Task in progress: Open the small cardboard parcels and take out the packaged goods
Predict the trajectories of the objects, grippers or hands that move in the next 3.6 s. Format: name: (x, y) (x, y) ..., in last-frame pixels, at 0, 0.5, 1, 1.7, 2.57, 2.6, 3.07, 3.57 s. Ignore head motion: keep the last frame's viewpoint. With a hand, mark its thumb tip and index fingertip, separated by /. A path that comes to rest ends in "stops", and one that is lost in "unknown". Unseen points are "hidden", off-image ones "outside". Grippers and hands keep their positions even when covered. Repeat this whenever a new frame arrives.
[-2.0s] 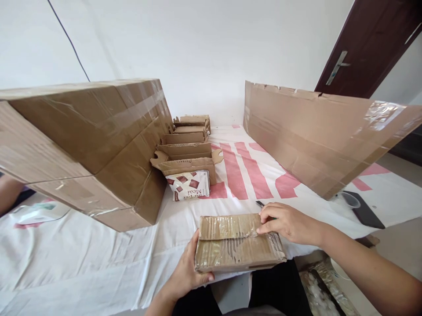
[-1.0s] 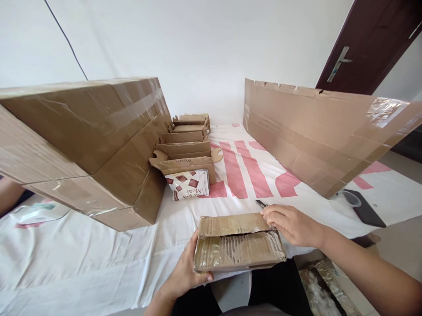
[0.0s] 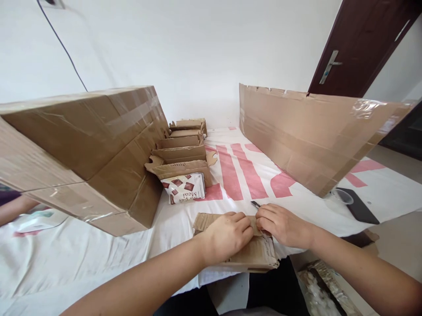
small brown cardboard parcel: (236, 246) (238, 245) (230, 240) (222, 237) (222, 253) (223, 252) (225, 254) (221, 240)
yellow snack box: hidden hidden hidden hidden (225, 245) (225, 245) (229, 238) (213, 182)
left hand: (249, 233)/(246, 236) (247, 232)/(243, 237) (228, 219)/(233, 217) (211, 218)/(215, 218) (206, 260)/(211, 263) (207, 257)/(213, 256) (210, 251)/(217, 229) (192, 185)/(183, 162)
right hand: (260, 222)/(260, 229) (270, 220)/(268, 226) (318, 222)/(322, 227) (318, 218)/(316, 223) (234, 257)/(231, 242) (235, 258)/(232, 242) (248, 248)/(240, 220) (232, 189)/(231, 175)

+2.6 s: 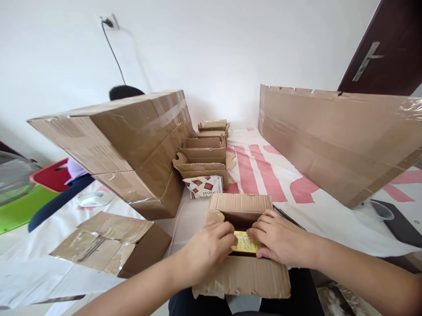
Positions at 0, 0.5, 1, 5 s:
small brown cardboard parcel: (243, 248) (245, 249) (242, 236) (207, 181)
yellow snack box: (245, 242) (250, 235) (237, 179) hidden
left hand: (228, 250)/(233, 250) (230, 245)/(237, 225) (218, 180)/(211, 159) (202, 170)/(210, 156)
right hand: (254, 255)/(252, 240) (269, 248)/(261, 219) (255, 188)/(253, 175) unknown

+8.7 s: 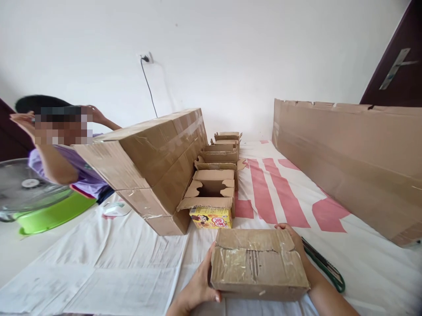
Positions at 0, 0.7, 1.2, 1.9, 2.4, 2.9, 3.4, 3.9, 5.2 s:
small taped cardboard parcel: (258, 262) (253, 264) (253, 266) (251, 269) (248, 271) (242, 281) (242, 273) (247, 266) (249, 265)
green utility knife: (323, 263) (323, 263) (323, 263) (322, 261) (307, 230) (248, 243) (268, 241) (302, 235) (312, 235)

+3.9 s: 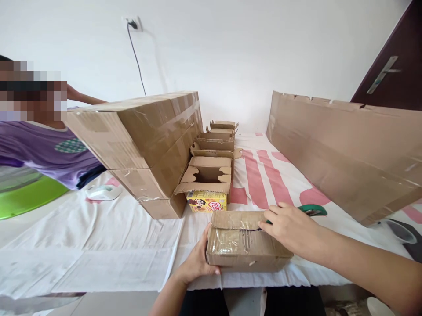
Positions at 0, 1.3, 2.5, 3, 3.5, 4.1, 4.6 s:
small taped cardboard parcel: (247, 241) (247, 240) (246, 241) (242, 240) (239, 239) (248, 255) (249, 250)
green utility knife: (297, 213) (303, 215) (323, 227) stops
right hand: (271, 225)/(264, 227) (297, 217)/(286, 212) (294, 232)/(292, 239) (329, 240)/(337, 245) (357, 256)/(358, 253) (306, 240)/(301, 239) (280, 252)/(279, 245)

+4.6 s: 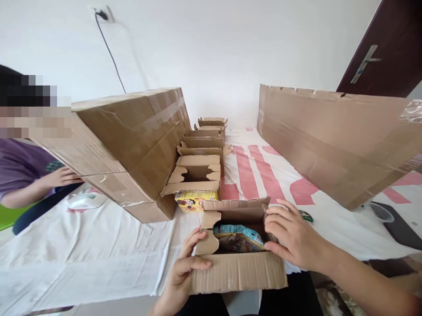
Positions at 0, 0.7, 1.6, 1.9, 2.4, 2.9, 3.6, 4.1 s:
small taped cardboard parcel: (238, 246) (242, 241) (238, 238) (238, 239) (238, 239) (239, 242) (232, 232) (232, 232)
blue cartoon snack bag: (239, 238) (239, 238) (239, 238) (239, 238) (240, 238) (244, 243) (228, 190) (224, 172)
left hand: (201, 266)/(209, 268) (228, 270)/(235, 239) (203, 239)/(202, 237) (207, 225)/(209, 224) (211, 237)/(212, 235) (215, 230)/(217, 231) (198, 167)/(196, 174) (214, 181)/(211, 170)
right hand: (266, 245)/(266, 237) (266, 270)/(253, 211) (266, 272)/(253, 217) (266, 274)/(254, 219) (265, 274)/(254, 222) (266, 273)/(254, 221) (247, 178)/(241, 179) (244, 160)/(241, 165)

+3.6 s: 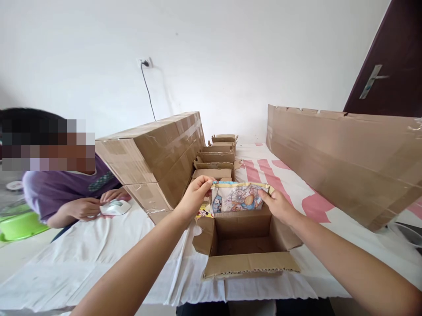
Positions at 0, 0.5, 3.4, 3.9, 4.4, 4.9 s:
small taped cardboard parcel: (245, 241) (245, 241) hidden (239, 232) (241, 229) (239, 222)
blue cartoon snack bag: (240, 197) (236, 183) hidden (273, 258) stops
left hand: (214, 179)/(212, 185) (227, 192)/(224, 182) unknown
right hand: (256, 190)/(251, 191) (253, 174)/(251, 178) unknown

